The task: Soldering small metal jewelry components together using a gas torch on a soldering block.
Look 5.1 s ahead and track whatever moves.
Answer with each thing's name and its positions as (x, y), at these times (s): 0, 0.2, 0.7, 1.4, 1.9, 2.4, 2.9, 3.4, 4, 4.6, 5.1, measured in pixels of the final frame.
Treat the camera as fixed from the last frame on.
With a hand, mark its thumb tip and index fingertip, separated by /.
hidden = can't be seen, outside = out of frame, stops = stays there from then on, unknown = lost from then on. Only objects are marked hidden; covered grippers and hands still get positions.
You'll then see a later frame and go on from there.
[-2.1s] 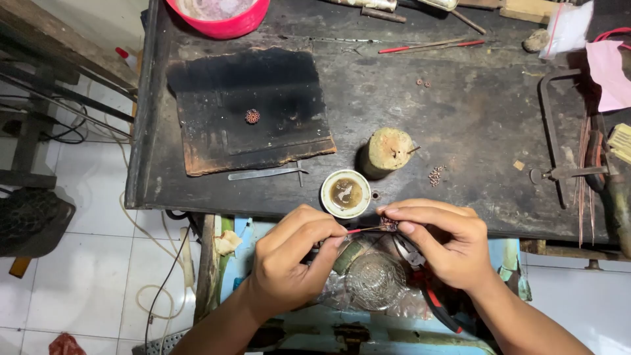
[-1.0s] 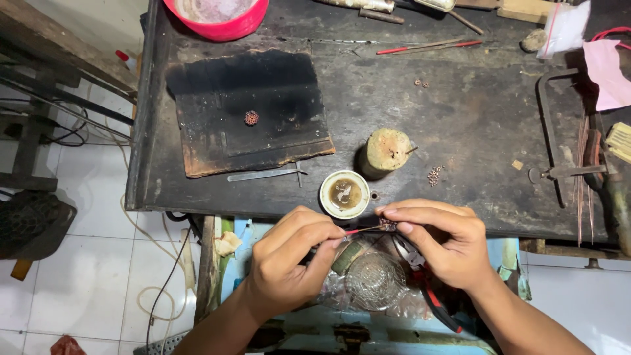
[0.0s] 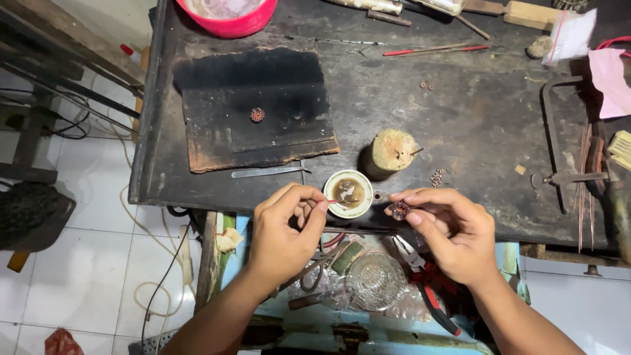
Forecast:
small copper filigree ornament: (399, 210) (401, 207) (398, 206) (393, 211) (389, 216) stops
thin red-handled applicator stick: (332, 202) (334, 199) (334, 200) (346, 220) (355, 225) (357, 227) (358, 226) stops
left hand: (321, 204)/(325, 206) (321, 203)/(325, 203) (323, 203)/(327, 204) (330, 221)/(332, 224) (334, 227)/(339, 229) (339, 228)/(343, 233) (340, 228)/(345, 232) (340, 230)/(347, 232) (340, 231)/(347, 233) (342, 235)/(346, 235) (344, 235)/(346, 236)
right hand: (411, 216)/(410, 205) (412, 211)/(409, 193) (407, 211)/(403, 201) (403, 214)/(396, 204) (396, 221)/(391, 208) (395, 224)/(390, 213) (396, 222)/(389, 210) (396, 220)/(387, 209) (396, 220)/(387, 209) (393, 228)/(400, 217) (392, 229)/(400, 218)

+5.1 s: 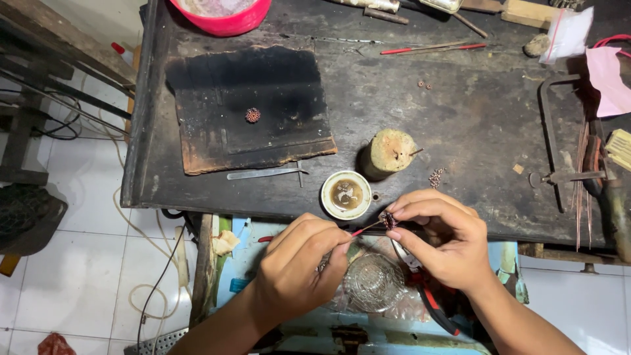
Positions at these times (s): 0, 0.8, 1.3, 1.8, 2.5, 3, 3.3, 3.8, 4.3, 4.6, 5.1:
small copper filigree ornament: (387, 219) (392, 212) (382, 195) hidden hidden (253, 112) stops
thin red-handled applicator stick: (360, 231) (326, 201) hidden hidden (326, 193) stops
long-necked metal gas torch: hidden hidden hidden hidden hidden hidden hidden hidden outside outside (91, 297)
light blue wooden drawer: (357, 292) (357, 292) (357, 292) (357, 292) (357, 292) (357, 292) (348, 276) (343, 237) (352, 247) (359, 261) (357, 256)
left hand: (342, 239)/(344, 239) (316, 207)/(319, 207) (390, 242)/(359, 221) (348, 190)/(336, 185) (297, 112)/(284, 119) (270, 133)/(255, 121) (52, 174)/(53, 178) (148, 96)/(150, 94) outside outside (164, 312)/(175, 306)
right hand: (391, 231)/(398, 219) (398, 224)/(402, 210) (400, 222)/(397, 205) (380, 228)/(388, 186) (359, 264)/(354, 258) (295, 338)/(310, 328) (284, 328)/(322, 312) (315, 264)/(351, 263) (311, 276)/(342, 268) (267, 328)/(276, 293) (211, 334)/(215, 320)

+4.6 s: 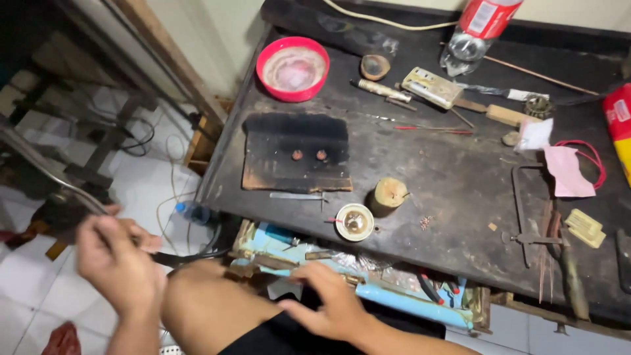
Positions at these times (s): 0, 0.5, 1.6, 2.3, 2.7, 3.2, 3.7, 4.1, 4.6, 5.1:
long-necked metal gas torch: (79, 195) (172, 254) (349, 251) (337, 254) (327, 250) (327, 251) (324, 250) (321, 254) (320, 252) (273, 238)
teal plastic lighter: (283, 237) (283, 237) (299, 223) (312, 203) (301, 218) (299, 224) (305, 211) (305, 202) hidden hidden
left hand: (103, 216)/(117, 214) (214, 276)/(221, 275) (298, 220)/(314, 221) (302, 177)/(320, 211) (295, 200)/(310, 222) (293, 208)/(309, 232) (298, 193)/(316, 218) (301, 183)/(314, 205) (295, 260)/(283, 247) (267, 260)/(258, 236)
right hand: (281, 303)/(291, 282) (237, 307)/(241, 298) (340, 305)/(359, 259) (326, 312)/(348, 261) (316, 306)/(337, 254) (313, 307)/(338, 251) (308, 309)/(334, 254) (309, 316)/(330, 261) (308, 304)/(328, 250) (275, 332)/(293, 260)

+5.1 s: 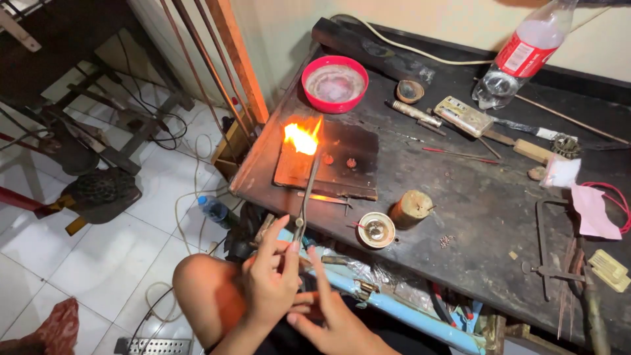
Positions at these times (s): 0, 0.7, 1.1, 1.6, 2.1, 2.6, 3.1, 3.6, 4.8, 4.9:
left hand: (292, 245)/(288, 221) (296, 255)/(293, 229) (295, 256)/(294, 234) (292, 252)/(292, 225) (294, 248)/(294, 224) (298, 249)/(299, 225) (296, 250)/(298, 228) (300, 254)/(303, 232) (288, 251)/(288, 228) (288, 247)/(290, 225)
right hand: (289, 318)/(314, 252) (285, 332)/(279, 305) (285, 337)/(280, 318) (285, 337)/(280, 311) (281, 343)/(275, 314) (280, 348)/(271, 319) (289, 340)/(283, 317) (293, 340)/(285, 316) (292, 336)/(285, 314) (291, 334)/(285, 314)

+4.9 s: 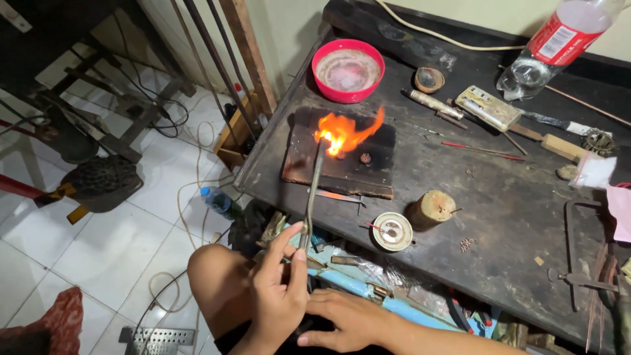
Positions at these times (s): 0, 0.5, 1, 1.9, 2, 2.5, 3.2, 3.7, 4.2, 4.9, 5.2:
long-necked metal gas torch: (308, 223) (306, 221) (313, 224) (312, 224) (314, 222) (317, 226) stops
left hand: (298, 252)/(301, 228) (297, 253)/(298, 227) (304, 255)/(306, 230) (302, 255)/(305, 230) (304, 254)/(307, 228) (306, 259)/(309, 232) stops

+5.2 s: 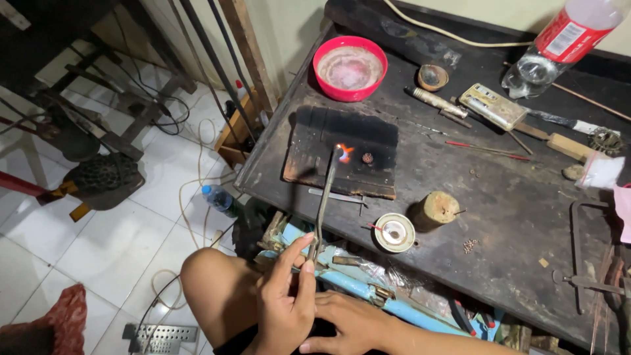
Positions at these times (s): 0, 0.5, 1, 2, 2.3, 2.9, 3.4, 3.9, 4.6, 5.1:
long-necked metal gas torch: (318, 230) (315, 231) (315, 231) (318, 230) (318, 231) (312, 226) (314, 225) (318, 232) (311, 220) (291, 209)
left hand: (306, 264)/(309, 238) (303, 263)/(306, 238) (304, 263)/(307, 239) (306, 264)/(309, 238) (305, 266)/(308, 239) (302, 260)/(304, 236) (303, 258)/(306, 232) (306, 264)/(309, 238) (303, 250)/(306, 225) (281, 235)/(281, 206)
right hand: (301, 349)/(290, 322) (300, 348)/(292, 324) (300, 348)/(293, 323) (301, 347)/(290, 320) (301, 347)/(291, 321) (301, 345)/(293, 321) (300, 345)/(292, 320) (300, 347)/(290, 317) (301, 344)/(293, 318) (302, 348)/(281, 306)

